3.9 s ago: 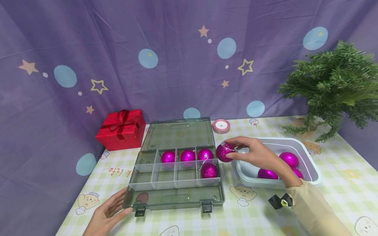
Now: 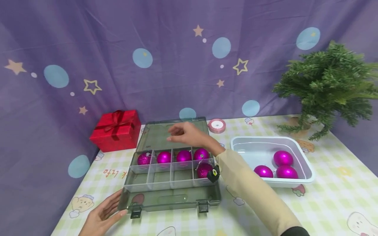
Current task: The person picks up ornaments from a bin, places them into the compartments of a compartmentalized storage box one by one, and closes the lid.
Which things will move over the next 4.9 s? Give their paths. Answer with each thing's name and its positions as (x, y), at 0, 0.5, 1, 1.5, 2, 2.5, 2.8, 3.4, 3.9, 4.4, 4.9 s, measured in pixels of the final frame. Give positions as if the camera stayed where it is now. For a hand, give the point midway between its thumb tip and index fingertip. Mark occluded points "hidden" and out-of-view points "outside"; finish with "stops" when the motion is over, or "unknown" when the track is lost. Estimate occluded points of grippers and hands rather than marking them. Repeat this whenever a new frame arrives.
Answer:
smooth magenta ball ornament: (263, 172) (263, 172) (263, 172) (263, 172) (263, 172) (261, 171) (261, 172) (261, 169) (259, 158) (251, 154) (237, 154)
right hand: (163, 137) (187, 137) (216, 142) (239, 150) (253, 161) (256, 167) (256, 170) (256, 166) (255, 156) (248, 151) (233, 151)

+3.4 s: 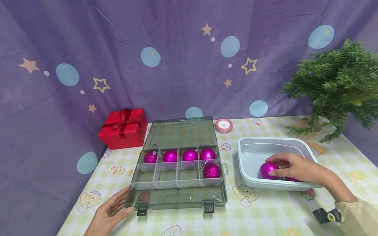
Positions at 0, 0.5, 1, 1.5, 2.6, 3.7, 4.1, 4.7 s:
smooth magenta ball ornament: (269, 170) (268, 160) (260, 155) (245, 155) (202, 162) (189, 165) (190, 166) (187, 172)
right hand: (263, 168) (263, 157) (256, 152) (241, 152) (197, 160) (183, 165) stops

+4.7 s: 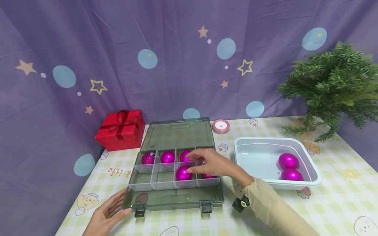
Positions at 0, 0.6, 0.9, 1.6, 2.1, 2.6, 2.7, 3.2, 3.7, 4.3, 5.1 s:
smooth magenta ball ornament: (288, 161) (288, 161) (288, 161) (288, 161) (288, 161) (287, 160) (287, 160) (285, 161) (283, 158) (271, 149) (234, 149)
right hand: (182, 165) (203, 159) (224, 155) (272, 149) (277, 154) (278, 157) (278, 157) (279, 160) (278, 156) (269, 147) (232, 146)

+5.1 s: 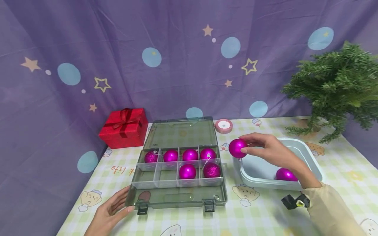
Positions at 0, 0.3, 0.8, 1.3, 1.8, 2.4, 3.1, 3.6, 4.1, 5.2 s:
smooth magenta ball ornament: (238, 148) (226, 148) (206, 151) (192, 155) (176, 160) (169, 161) (167, 173) stops
right hand: (236, 145) (224, 146) (204, 148) (189, 152) (172, 157) (165, 159) (173, 156) (207, 150) (241, 147) (278, 159)

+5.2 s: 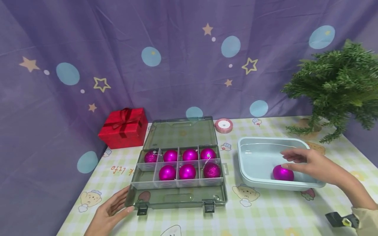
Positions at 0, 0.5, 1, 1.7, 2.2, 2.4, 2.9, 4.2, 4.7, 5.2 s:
smooth magenta ball ornament: (283, 173) (282, 173) (281, 171) (274, 160) (254, 155) (245, 154) (222, 152) (190, 151) (177, 153) (164, 157)
right hand: (279, 159) (278, 167) (276, 168) (271, 157) (252, 152) (242, 151) (219, 150) (186, 150) (173, 151) (159, 154)

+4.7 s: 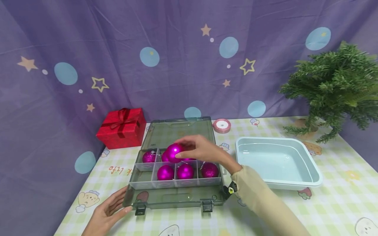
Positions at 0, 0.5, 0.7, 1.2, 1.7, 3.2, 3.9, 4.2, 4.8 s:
smooth magenta ball ornament: (175, 153) (162, 157) (157, 156) (145, 160) (138, 165) (143, 175) stops
left hand: (126, 194) (126, 194) (126, 194) (127, 193) (127, 193) (120, 151) (132, 130) stops
right hand: (171, 151) (158, 154) (152, 154) (140, 159) (134, 163) (198, 120) (213, 121) (212, 121) (207, 121)

